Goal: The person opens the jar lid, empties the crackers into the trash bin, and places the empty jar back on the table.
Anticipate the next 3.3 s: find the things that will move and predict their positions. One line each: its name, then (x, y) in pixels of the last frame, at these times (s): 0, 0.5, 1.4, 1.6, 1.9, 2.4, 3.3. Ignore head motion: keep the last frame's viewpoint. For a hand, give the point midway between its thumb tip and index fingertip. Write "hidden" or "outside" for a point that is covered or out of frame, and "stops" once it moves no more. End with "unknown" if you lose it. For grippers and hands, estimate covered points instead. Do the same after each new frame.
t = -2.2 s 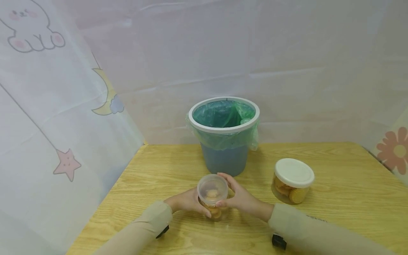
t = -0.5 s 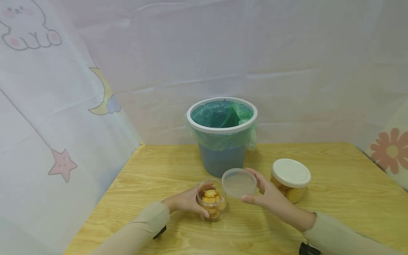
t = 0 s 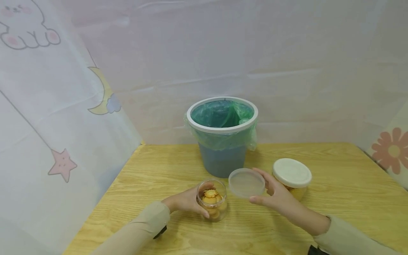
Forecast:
translucent round jar lid: (247, 183) (257, 186) (277, 186) (282, 186) (288, 186) (297, 184) (321, 172)
right hand: (256, 182) (266, 185) (288, 186) (293, 185) (299, 185) (308, 184) (331, 173)

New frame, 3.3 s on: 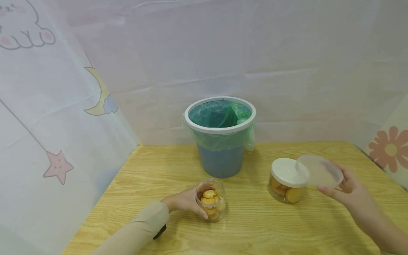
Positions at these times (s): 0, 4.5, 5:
translucent round jar lid: (319, 171) hidden (344, 196)

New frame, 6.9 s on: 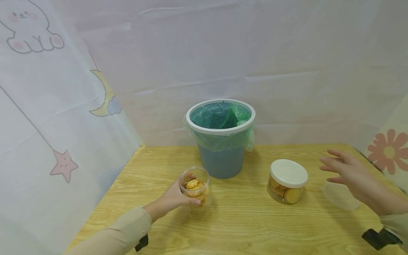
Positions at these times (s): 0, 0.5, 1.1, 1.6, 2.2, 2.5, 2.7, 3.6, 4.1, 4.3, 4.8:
small clear plastic jar: (195, 187) (193, 182) (190, 176) (185, 173) (184, 170) (185, 168) (184, 167) (181, 162) (177, 151) (174, 146) hidden
bunch of round golden crackers: (196, 189) (193, 184) (190, 180) (185, 176) (184, 174) (185, 172) (184, 170) (181, 167) (176, 154) (174, 150) hidden
left hand: (200, 186) (198, 181) (194, 175) (190, 172) (189, 170) (190, 169) (189, 167) (187, 162) (184, 151) (180, 144) unknown
right hand: (332, 154) (321, 149) (308, 141) (302, 136) (289, 131) (284, 128) (280, 125) (261, 116) (257, 116) (257, 116) unknown

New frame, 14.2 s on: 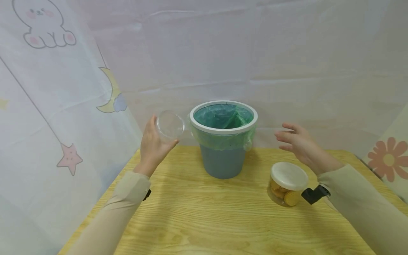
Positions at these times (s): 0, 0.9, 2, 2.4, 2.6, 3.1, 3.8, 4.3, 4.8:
small clear plastic jar: (169, 126) (169, 139) (167, 154) (167, 160) (168, 162) (172, 168) (176, 175) (179, 179) (180, 183)
left hand: (170, 129) (172, 141) (172, 155) (171, 160) (172, 162) (176, 169) (180, 177) (183, 180) (182, 183)
right hand: (284, 127) (296, 133) (305, 142) (306, 146) (307, 148) (309, 154) (310, 164) (311, 167) (307, 172)

